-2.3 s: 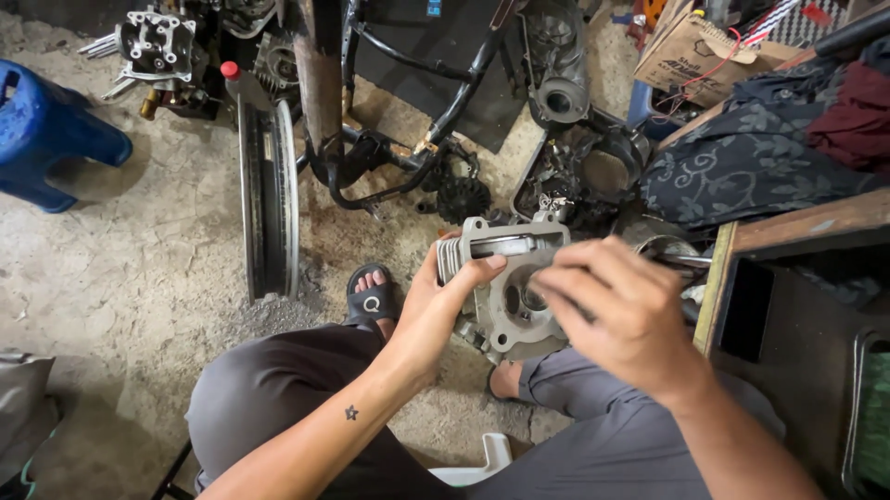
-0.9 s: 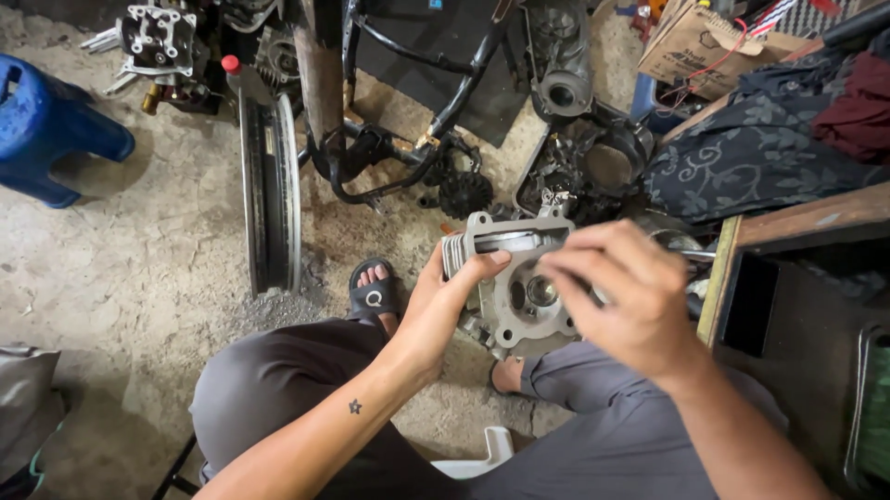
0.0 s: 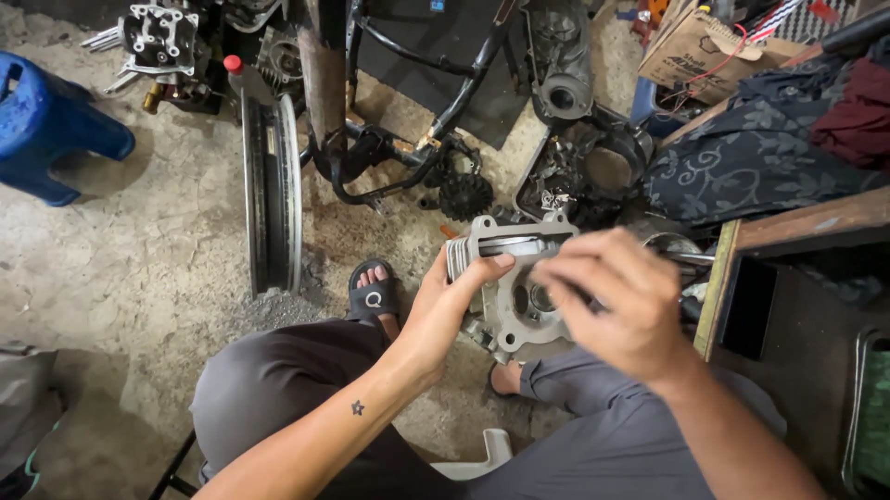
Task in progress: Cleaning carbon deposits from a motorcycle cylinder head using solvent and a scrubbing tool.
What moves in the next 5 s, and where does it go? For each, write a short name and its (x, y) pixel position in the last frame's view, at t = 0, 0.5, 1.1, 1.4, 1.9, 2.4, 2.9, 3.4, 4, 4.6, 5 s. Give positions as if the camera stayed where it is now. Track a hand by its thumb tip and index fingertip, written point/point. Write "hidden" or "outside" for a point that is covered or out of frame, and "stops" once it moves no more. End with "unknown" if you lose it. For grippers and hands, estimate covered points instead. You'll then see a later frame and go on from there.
gray metal cylinder head: (517, 278) (519, 277) (501, 262) (503, 267) (505, 269) (505, 269) (487, 249) (485, 253) (493, 253) (485, 247) (482, 244)
small dark scrubbing strip: (577, 290) (574, 284) (612, 271) (602, 277) (573, 298) (579, 299) (566, 306) (562, 312) (553, 302) (566, 310) hidden
left hand: (494, 263)/(499, 252) (496, 264)/(499, 253) (475, 250)/(461, 213) (485, 258)/(463, 212) (492, 263)/(459, 207) (493, 262)/(457, 207) (469, 248)/(435, 182) (475, 255)/(431, 176) (483, 259)/(437, 177) (482, 258)/(424, 172) (480, 254)/(418, 168)
right hand: (537, 277)/(540, 269) (537, 278)/(541, 270) (585, 265)/(591, 253) (575, 275)/(577, 262) (553, 287)/(556, 277) (556, 289)/(557, 280) (550, 312)/(545, 288) (554, 316)/(539, 291) (549, 313)/(536, 289) (555, 321)/(538, 290) (550, 312)/(530, 285)

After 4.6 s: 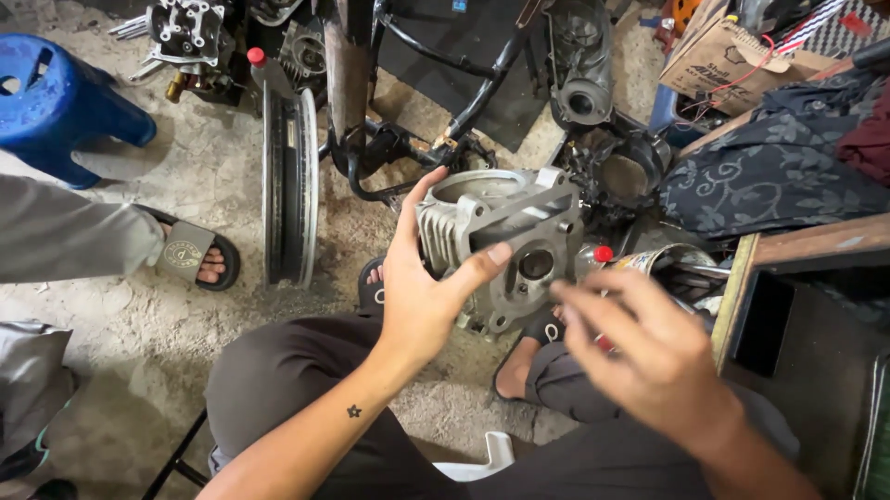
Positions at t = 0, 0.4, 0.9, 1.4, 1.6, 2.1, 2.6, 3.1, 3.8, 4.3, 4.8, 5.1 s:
small dark scrubbing strip: (584, 315) hidden hidden hidden hidden (569, 306) (574, 298) (579, 290) (611, 309) (588, 327) (610, 258) (616, 270)
left hand: (502, 260)/(446, 171) (501, 255)/(441, 168) (492, 253)/(438, 167) (492, 253)/(436, 171) (494, 253)/(436, 170) (495, 256)/(442, 174) (493, 256)/(441, 174) (489, 251)/(441, 179) (484, 249)/(446, 182) (487, 252)/(450, 181) (471, 238)/(455, 194) (464, 230)/(473, 216)
right hand: (572, 325)/(557, 294) (567, 316)/(548, 289) (557, 321)/(540, 291) (560, 313)/(543, 287) (562, 314)/(545, 288) (564, 316)/(545, 289) (567, 316)/(548, 294) (565, 304)/(552, 281) (593, 294)/(578, 275) (572, 312)/(554, 292) (605, 265)/(603, 240) (599, 270)/(591, 255)

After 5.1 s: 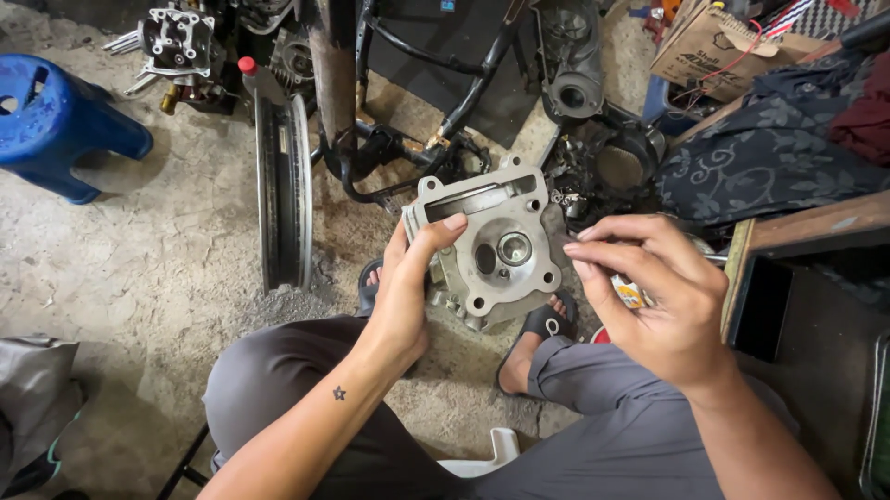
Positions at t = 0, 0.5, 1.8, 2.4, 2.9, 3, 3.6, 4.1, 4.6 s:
gray metal cylinder head: (484, 240) (489, 246) (505, 259) (497, 249) (478, 238) (474, 243) (475, 251) stops
small dark scrubbing strip: (598, 261) (579, 278) (607, 250) (619, 240) (624, 251) (621, 251) (531, 284) hidden hidden
left hand: (448, 228)/(459, 215) (459, 237)/(440, 194) (472, 245)/(471, 214) (457, 240)/(468, 211) (435, 238)/(437, 170) (433, 249)/(427, 170) (414, 241)/(432, 193) (429, 262)/(435, 207) (434, 262)/(429, 207)
right hand: (582, 262)/(573, 247) (549, 283)/(553, 266) (583, 249)/(591, 242) (597, 242)/(603, 228) (601, 255)/(607, 227) (591, 244)/(595, 223) (509, 271)/(506, 264) (478, 295)/(467, 274) (485, 300)/(468, 274)

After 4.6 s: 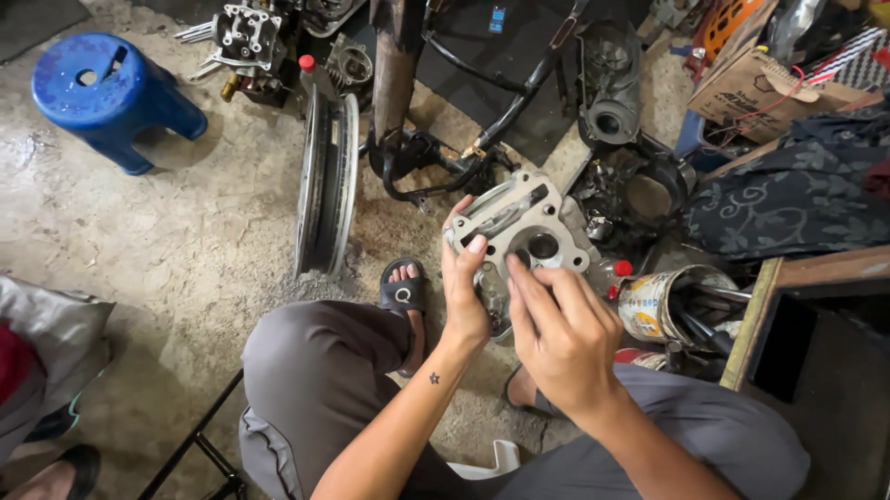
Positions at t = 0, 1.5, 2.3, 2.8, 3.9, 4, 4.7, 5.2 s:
gray metal cylinder head: (519, 243) (512, 239) (515, 239) (501, 241) (503, 238) (501, 241) (500, 234) (507, 235)
small dark scrubbing strip: hidden hidden hidden (603, 290) hidden hidden (573, 296) (538, 303)
left hand: (475, 248)/(472, 199) (491, 259)/(453, 195) (493, 265)/(450, 197) (463, 250)/(445, 195) (465, 249)/(439, 197) (466, 249)/(439, 197) (453, 240)/(446, 201) (472, 230)/(450, 204)
right hand: (522, 285)/(511, 258) (526, 282)/(520, 258) (535, 283)/(528, 262) (571, 271)/(562, 250) (533, 282)/(522, 264) (530, 285)/(519, 268) (548, 285)/(540, 265) (520, 284)/(509, 275)

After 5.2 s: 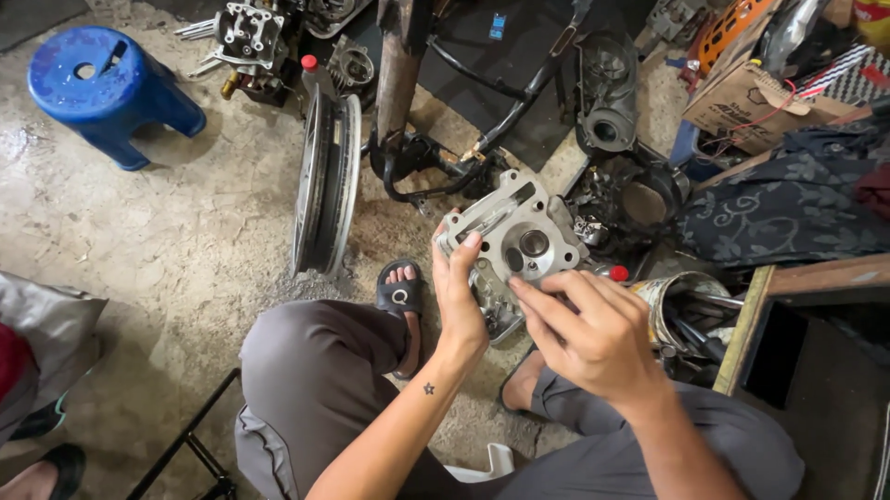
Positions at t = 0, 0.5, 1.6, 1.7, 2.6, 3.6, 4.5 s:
gray metal cylinder head: (513, 243) (520, 247) (522, 251) (525, 251) stops
small dark scrubbing strip: (545, 312) hidden (562, 306) (556, 303) (570, 301) (571, 308) (563, 289)
left hand: (479, 237)/(456, 211) (488, 238)/(462, 216) (487, 254)/(468, 205) (498, 252)/(470, 206) (502, 252)/(474, 212) (515, 255)/(483, 211) (518, 255)/(482, 210)
right hand: (528, 292)/(516, 284) (533, 291)/(521, 285) (534, 297)/(538, 291) (528, 287)/(531, 289) (535, 290)/(539, 290) (539, 302)/(543, 298) (534, 281)/(539, 282)

